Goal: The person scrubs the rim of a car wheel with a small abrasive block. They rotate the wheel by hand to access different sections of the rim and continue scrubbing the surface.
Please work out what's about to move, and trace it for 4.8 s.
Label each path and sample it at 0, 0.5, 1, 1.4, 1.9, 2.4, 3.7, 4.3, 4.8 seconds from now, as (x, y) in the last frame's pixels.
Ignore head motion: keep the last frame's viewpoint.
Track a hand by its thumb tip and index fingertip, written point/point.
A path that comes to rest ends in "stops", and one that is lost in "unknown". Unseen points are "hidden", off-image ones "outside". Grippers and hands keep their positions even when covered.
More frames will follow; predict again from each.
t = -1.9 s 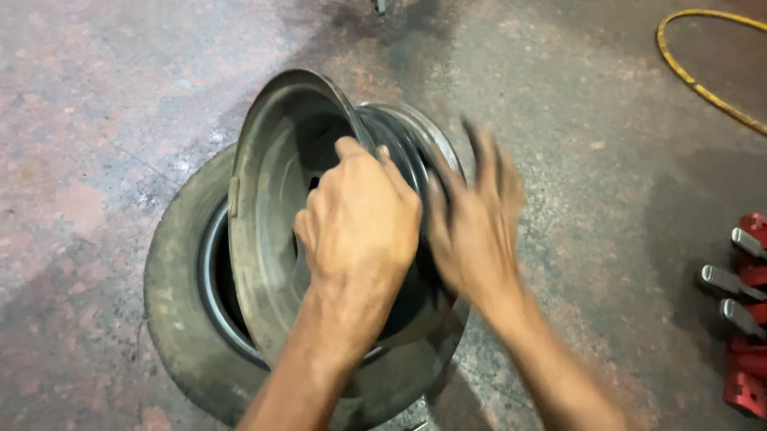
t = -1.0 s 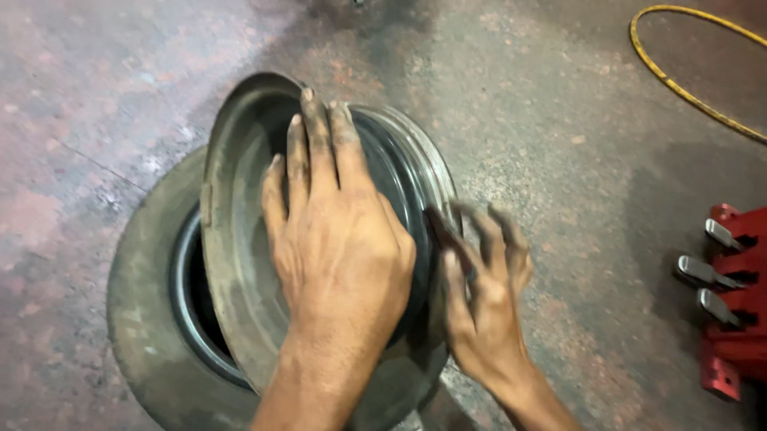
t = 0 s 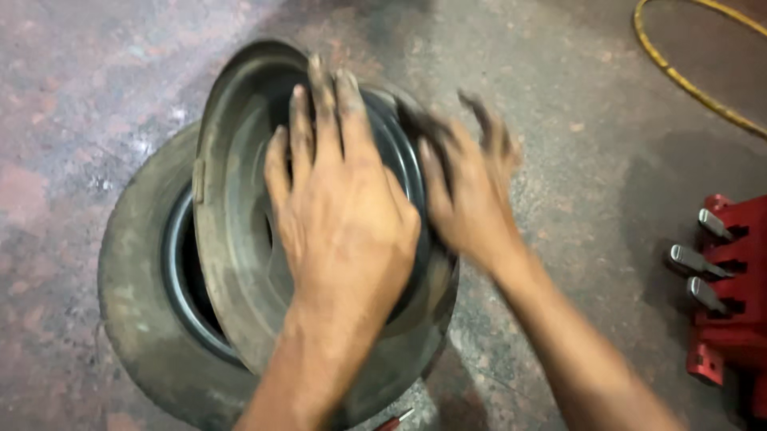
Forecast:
steel wheel rim: (321, 210) (327, 196) (328, 195) (319, 211) (338, 216) (334, 214) (337, 219) (335, 223) (333, 204)
small abrasive block: (422, 129) (414, 78) (444, 186) (452, 178) (544, 188) (496, 151) (471, 269) (444, 264) (416, 73)
left hand: (382, 169)/(336, 72) (385, 243)/(358, 237) (364, 141)/(344, 164) (395, 157)/(371, 169) (390, 158)/(318, 54) (411, 168)/(359, 59) (396, 168)/(357, 64) (387, 194)/(328, 108) (357, 146)/(341, 180)
right hand: (431, 160)/(423, 127) (409, 82)/(394, 64) (438, 199)/(436, 163) (448, 184)/(449, 157) (529, 187)/(528, 177) (474, 149)/(502, 154) (458, 260)/(468, 231) (448, 296)/(456, 240) (416, 92)/(414, 82)

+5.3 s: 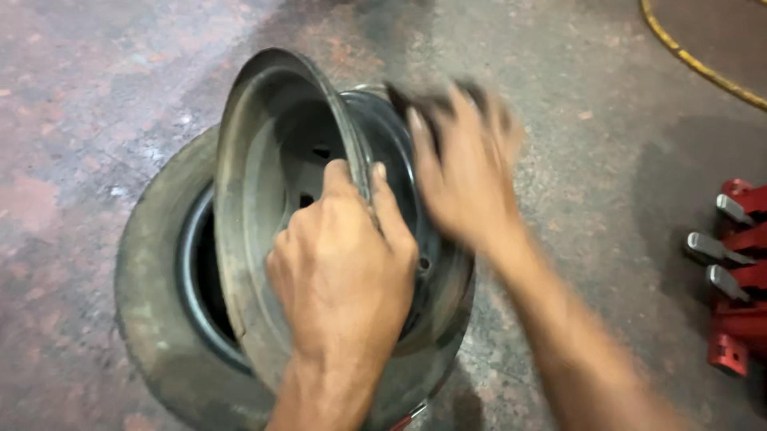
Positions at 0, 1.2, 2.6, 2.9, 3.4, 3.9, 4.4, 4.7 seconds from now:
steel wheel rim: (342, 221) (335, 213) (311, 244) (307, 241) (323, 253) (330, 252) (321, 251) (327, 252)
small abrasive block: (412, 110) hidden (263, 99) (256, 110) (254, 100) hidden hidden hidden
left hand: (379, 174)/(357, 202) (393, 220)/(363, 221) (244, 202)/(213, 136) (243, 205)/(216, 138) (287, 298)/(253, 265) (265, 193)/(302, 216) (225, 197)/(208, 134) (219, 210)/(217, 146)
right hand: (418, 130)/(420, 108) (454, 181)/(456, 148) (299, 120)/(247, 88) (264, 121)/(220, 85) (317, 140)/(270, 111) (375, 263)/(293, 220) (375, 240)/(264, 201) (353, 250)/(279, 223)

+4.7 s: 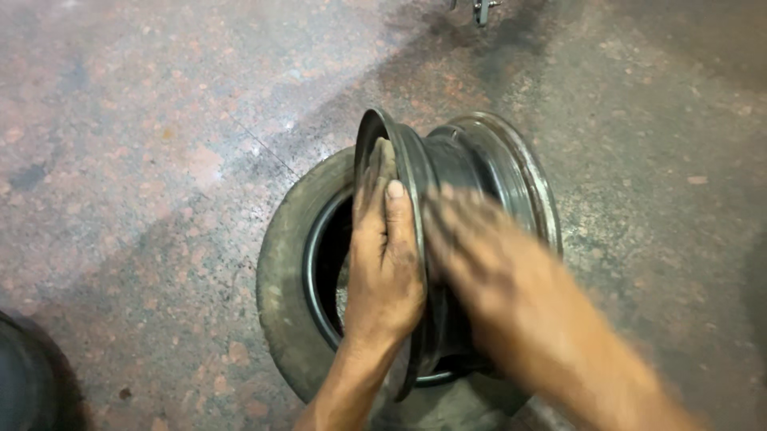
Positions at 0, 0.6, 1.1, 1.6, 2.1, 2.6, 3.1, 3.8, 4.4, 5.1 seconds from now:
steel wheel rim: (453, 245) (456, 244) (445, 239) (443, 240) (437, 241) (439, 229) (443, 236) (448, 234) (448, 250) (441, 232)
small abrasive block: hidden (414, 124) (400, 161) (384, 205) (372, 147) (391, 209) (373, 128) (380, 122) (377, 141) (393, 141)
left hand: (391, 195)/(388, 152) (411, 202)/(415, 212) (379, 196)/(390, 157) (375, 276)/(391, 263) (393, 297)/(373, 278) (422, 289)/(404, 283) (432, 283)/(408, 268) (430, 301)/(398, 285) (434, 274)/(401, 263) (435, 284)/(404, 274)
right hand: (468, 251)/(421, 216) (464, 192)/(411, 126) (455, 202)/(410, 137) (409, 255)/(387, 197) (427, 263)/(391, 219) (414, 238)/(386, 192) (412, 179)/(381, 152) (418, 215)/(387, 187) (401, 159)/(384, 132) (434, 203)/(406, 157)

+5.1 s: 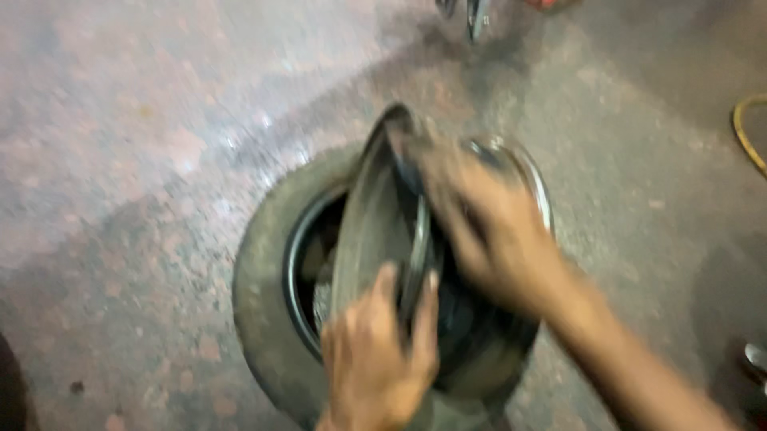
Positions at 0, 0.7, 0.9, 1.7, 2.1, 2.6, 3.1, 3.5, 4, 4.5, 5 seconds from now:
steel wheel rim: (441, 245) (447, 230) (446, 228) (450, 219) (444, 214) (447, 234) (452, 228) (451, 239) (444, 242) (444, 236) (438, 234)
small abrasive block: (405, 153) (419, 144) (387, 260) (411, 106) (401, 153) (385, 188) (402, 123) (402, 208) (443, 95) (459, 99) (411, 151)
left hand: (433, 296)/(402, 286) (421, 289)/(407, 306) (415, 301)/(402, 303) (398, 317)/(382, 317) (399, 311)/(381, 304) (390, 244)/(408, 276) (411, 279)/(406, 272) (419, 281)/(400, 268) (460, 160)/(438, 181) (463, 168)/(436, 185) (440, 195)/(425, 190)
right hand: (441, 217)/(416, 170) (441, 190)/(422, 146) (421, 269)/(380, 241) (435, 180)/(428, 148) (428, 189)/(415, 144) (414, 221)/(389, 183) (426, 150)/(404, 116) (432, 234)/(411, 196) (460, 111)/(448, 87) (467, 107)/(456, 88) (449, 177)/(419, 147)

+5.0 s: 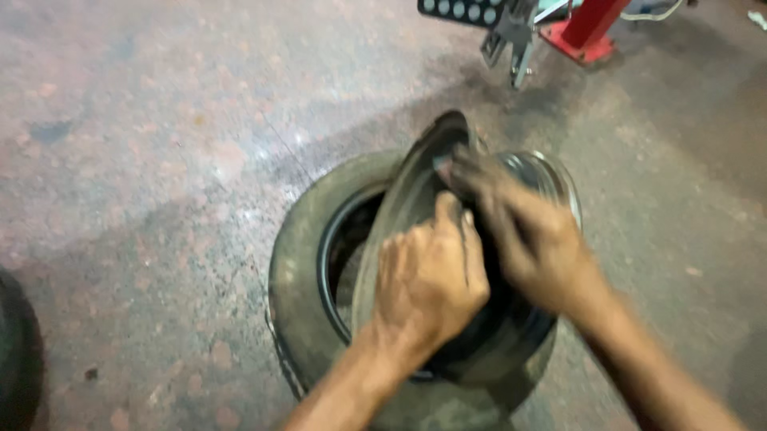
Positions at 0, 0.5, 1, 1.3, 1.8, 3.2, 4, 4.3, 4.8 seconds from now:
steel wheel rim: (465, 251) (466, 245) (468, 248) (465, 236) (469, 247) (476, 245) stops
small abrasive block: (448, 170) (459, 122) (446, 167) (442, 178) (454, 145) (445, 191) (461, 121) (449, 123) (446, 199)
left hand: (471, 214)/(455, 209) (476, 235)/(455, 226) (468, 233)/(446, 228) (467, 230)/(442, 219) (467, 247)/(448, 225) (451, 243)/(437, 220) (450, 248)/(437, 234) (454, 253)/(439, 239) (456, 256)/(445, 234)
right hand: (482, 196)/(455, 167) (478, 137)/(462, 113) (475, 200)/(446, 169) (471, 212)/(444, 179) (473, 195)/(462, 164) (461, 233)/(448, 185) (468, 127)/(460, 115) (463, 131)/(456, 123) (464, 243)/(449, 198)

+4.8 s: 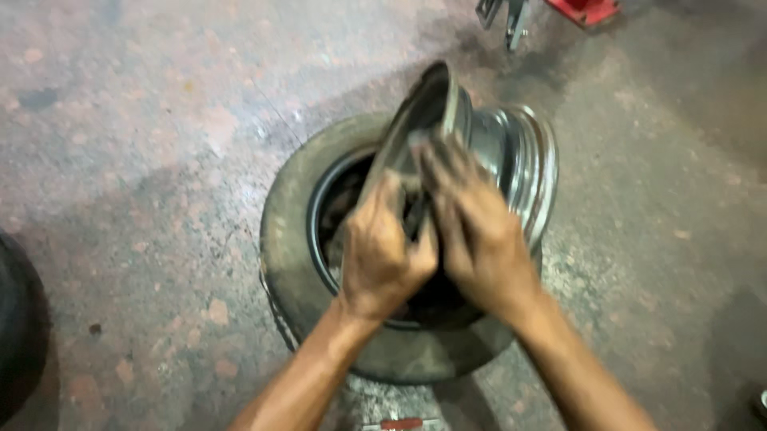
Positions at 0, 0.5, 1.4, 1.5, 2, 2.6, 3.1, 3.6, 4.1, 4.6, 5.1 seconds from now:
steel wheel rim: (453, 198) (452, 197) (439, 192) (445, 201) (449, 201) (450, 193) (448, 194) (448, 202) (450, 198) (451, 213) (449, 210)
small abrasive block: (421, 148) (431, 108) (432, 91) (426, 152) (433, 101) (440, 85) (428, 132) (425, 157) (440, 87) (417, 175) (441, 108)
left hand: (432, 208)/(420, 184) (427, 208)/(415, 185) (437, 212)/(411, 198) (439, 211)/(415, 192) (441, 220)/(422, 209) (438, 216)/(418, 203) (435, 218)/(418, 205) (435, 223)/(419, 201) (422, 232)/(397, 230) (434, 225)/(410, 197) (435, 226)/(406, 211)
right hand: (438, 192)/(423, 147) (447, 155)/(438, 109) (456, 137)/(443, 97) (445, 193)/(432, 144) (454, 138)/(445, 121) (460, 129)/(456, 129) (442, 170)/(423, 119) (440, 200)/(424, 151) (453, 109)/(438, 82) (432, 183)/(416, 137) (456, 169)/(446, 145)

